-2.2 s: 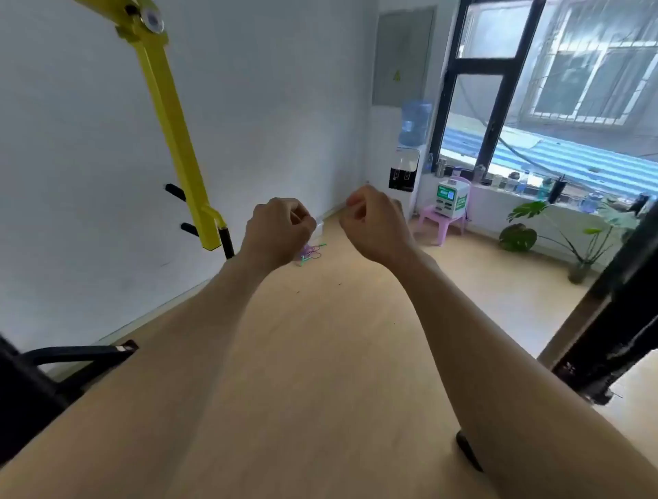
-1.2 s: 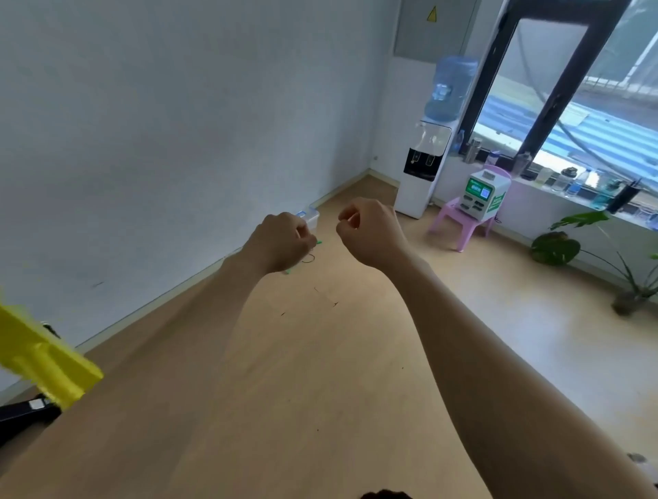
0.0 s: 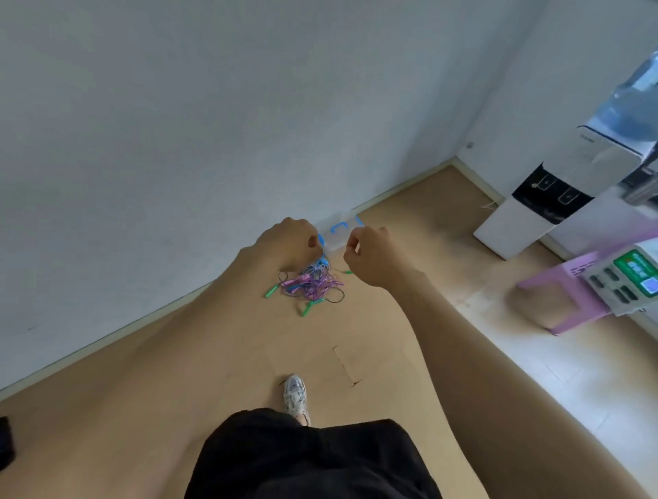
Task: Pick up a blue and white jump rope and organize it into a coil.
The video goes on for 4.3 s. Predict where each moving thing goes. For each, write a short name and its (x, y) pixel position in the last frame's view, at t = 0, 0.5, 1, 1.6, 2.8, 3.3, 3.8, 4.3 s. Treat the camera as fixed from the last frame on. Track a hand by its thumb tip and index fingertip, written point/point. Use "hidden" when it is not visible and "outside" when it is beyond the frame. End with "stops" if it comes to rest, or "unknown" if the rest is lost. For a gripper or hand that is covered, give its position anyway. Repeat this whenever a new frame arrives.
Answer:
tangle of purple, pink and green jump ropes: (311, 287) (311, 287) (311, 287) (311, 287) (327, 280) (325, 278) (324, 283) (324, 285)
left hand: (313, 251)/(306, 255) (328, 157)/(326, 162) (332, 146)/(334, 151) (315, 208)/(319, 210) (305, 248)/(312, 250) (301, 242)/(302, 243) (319, 280)/(315, 275) (312, 269)/(314, 270)
right hand: (357, 251)/(356, 259) (350, 155)/(354, 163) (349, 139)/(358, 143) (334, 217)/(335, 218) (325, 257)/(322, 252) (314, 247)/(312, 250) (321, 244)/(315, 242) (330, 260)/(327, 260)

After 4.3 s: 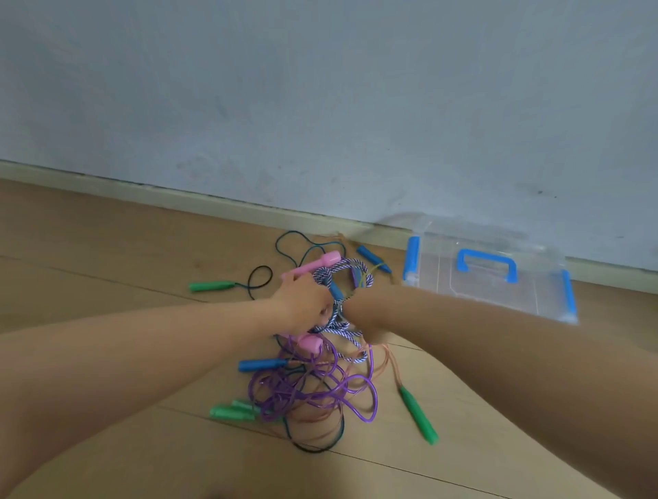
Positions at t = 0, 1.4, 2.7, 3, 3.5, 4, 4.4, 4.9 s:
blue and white jump rope with blue handles: (339, 303) (354, 269) (378, 233) (360, 256) (355, 253) (364, 219) (374, 231) (372, 230)
tangle of purple, pink and green jump ropes: (308, 376) (321, 381) (324, 373) stops
left hand: (319, 312)/(320, 316) (334, 198)/(336, 216) (341, 249)/(342, 266) (359, 233)/(359, 243) (331, 263)/(343, 278) (337, 241)/(350, 251) (338, 281)/(354, 251) (362, 261)/(356, 249)
right hand: (374, 327)/(366, 322) (379, 254)/(386, 250) (396, 174)/(403, 166) (397, 253)/(387, 219) (366, 208)/(382, 217) (438, 125)/(414, 148) (449, 104)/(427, 130) (470, 99)/(447, 126)

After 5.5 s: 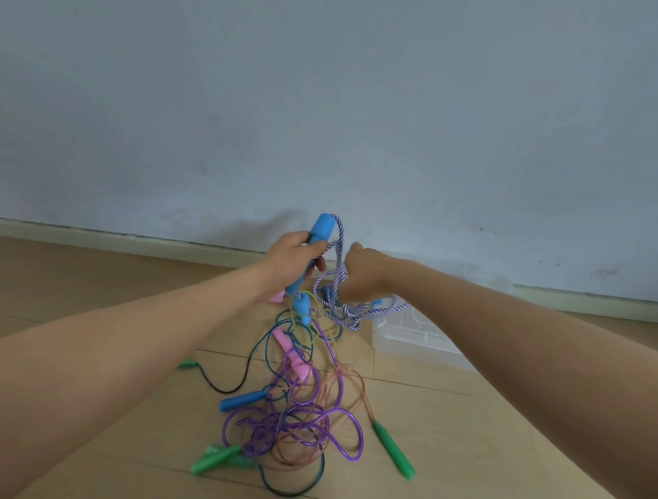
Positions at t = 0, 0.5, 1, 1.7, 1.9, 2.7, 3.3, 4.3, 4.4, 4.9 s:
blue and white jump rope with blue handles: (331, 276) (330, 273) (329, 289) (334, 293) (334, 286) (354, 279) (352, 277) (366, 297) (369, 282) (348, 263)
left hand: (322, 246)/(324, 253) (325, 205)/(338, 216) (322, 238)/(326, 247) (337, 268)/(342, 282) (335, 265)/(340, 275) (333, 272)/(354, 287) (334, 276)/(350, 279) (342, 290)/(340, 280) (348, 276)/(341, 265) (319, 249)/(315, 241)
right hand: (340, 290)/(354, 273) (320, 281)/(328, 255) (336, 265)/(339, 279) (353, 248)/(349, 224) (357, 253)/(340, 230) (401, 218)/(378, 222) (384, 238)/(369, 241) (364, 248)/(361, 250) (359, 229)/(380, 249) (358, 265)/(362, 280)

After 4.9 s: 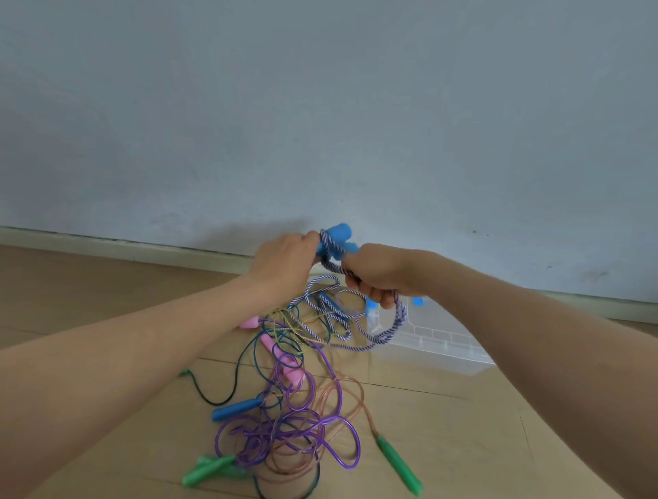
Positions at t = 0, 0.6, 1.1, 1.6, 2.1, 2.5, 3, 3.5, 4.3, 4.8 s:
blue and white jump rope with blue handles: (341, 268) (363, 262) (336, 260) (358, 263) (362, 140) (330, 163) (323, 200) (327, 137) (312, 202) (301, 143)
left hand: (312, 254)/(308, 245) (343, 256)/(339, 241) (304, 253)/(310, 245) (336, 252)/(330, 240) (321, 166)/(329, 149) (277, 199)/(286, 176) (278, 189)/(294, 184) (280, 156)/(292, 122) (278, 185)/(277, 187) (257, 162)/(261, 140)
right hand: (352, 269)/(356, 284) (367, 226)/(381, 249) (334, 254)/(342, 283) (363, 214)/(367, 235) (355, 168)/(345, 205) (315, 193)/(327, 224) (311, 163)/(332, 158) (361, 130)/(340, 122) (315, 126)/(336, 152) (308, 173)/(301, 189)

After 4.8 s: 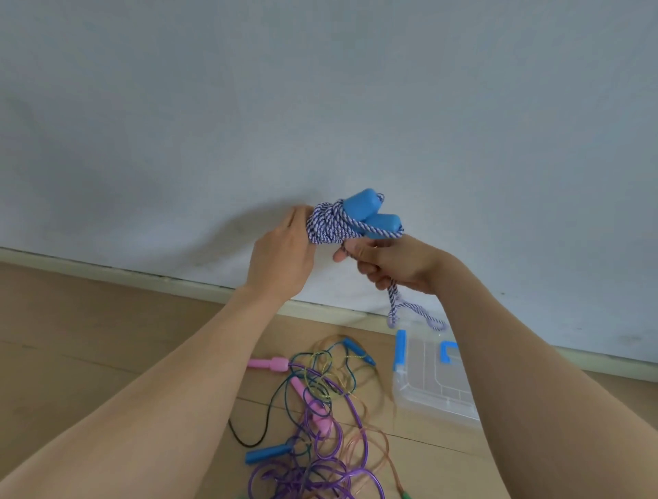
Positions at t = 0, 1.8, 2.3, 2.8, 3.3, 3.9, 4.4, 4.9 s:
blue and white jump rope with blue handles: (344, 223) (361, 256) (338, 235) (341, 275) (346, 284) (343, 270) (327, 246) (336, 260)
left hand: (304, 239)/(309, 219) (364, 248)/(364, 260) (334, 225)/(333, 231) (331, 295)/(324, 258) (348, 324)/(323, 282) (356, 275)/(358, 263) (343, 231)/(334, 227) (349, 235)/(339, 233)
right hand: (350, 250)/(342, 263) (385, 244)/(380, 248) (364, 273)/(352, 283) (382, 271)/(366, 281) (364, 229)/(360, 253) (426, 239)/(407, 235) (368, 253)/(366, 257) (362, 227)/(362, 238)

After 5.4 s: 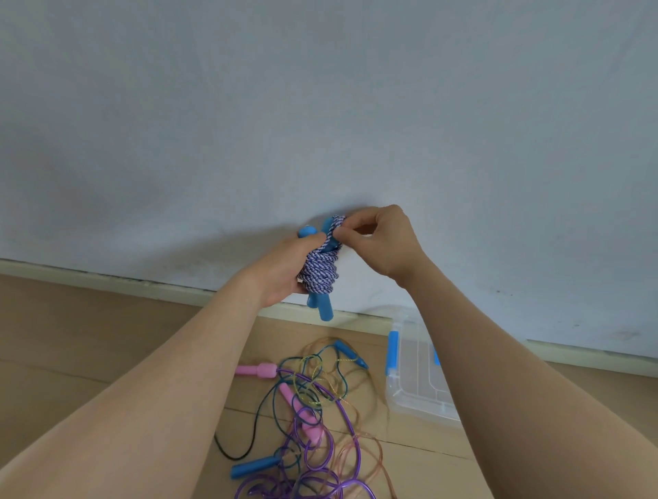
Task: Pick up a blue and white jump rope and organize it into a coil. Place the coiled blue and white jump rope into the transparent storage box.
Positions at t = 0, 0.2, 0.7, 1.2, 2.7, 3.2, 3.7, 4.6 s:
blue and white jump rope with blue handles: (320, 270) (312, 274) (302, 278) (302, 280) (332, 293) (351, 317) (369, 374) (358, 397)
left hand: (325, 240)/(332, 245) (317, 243)/(332, 258) (322, 235)/(323, 249) (326, 244)/(336, 235) (365, 276)/(344, 271) (385, 318)/(392, 292) (385, 337)/(397, 325) (375, 356)/(368, 368)
right hand: (339, 233)/(339, 235) (346, 224)/(341, 226) (339, 243)/(345, 242) (349, 252)/(336, 244) (372, 278)/(367, 267) (411, 322)/(402, 307) (493, 359)/(494, 345) (425, 359)/(432, 340)

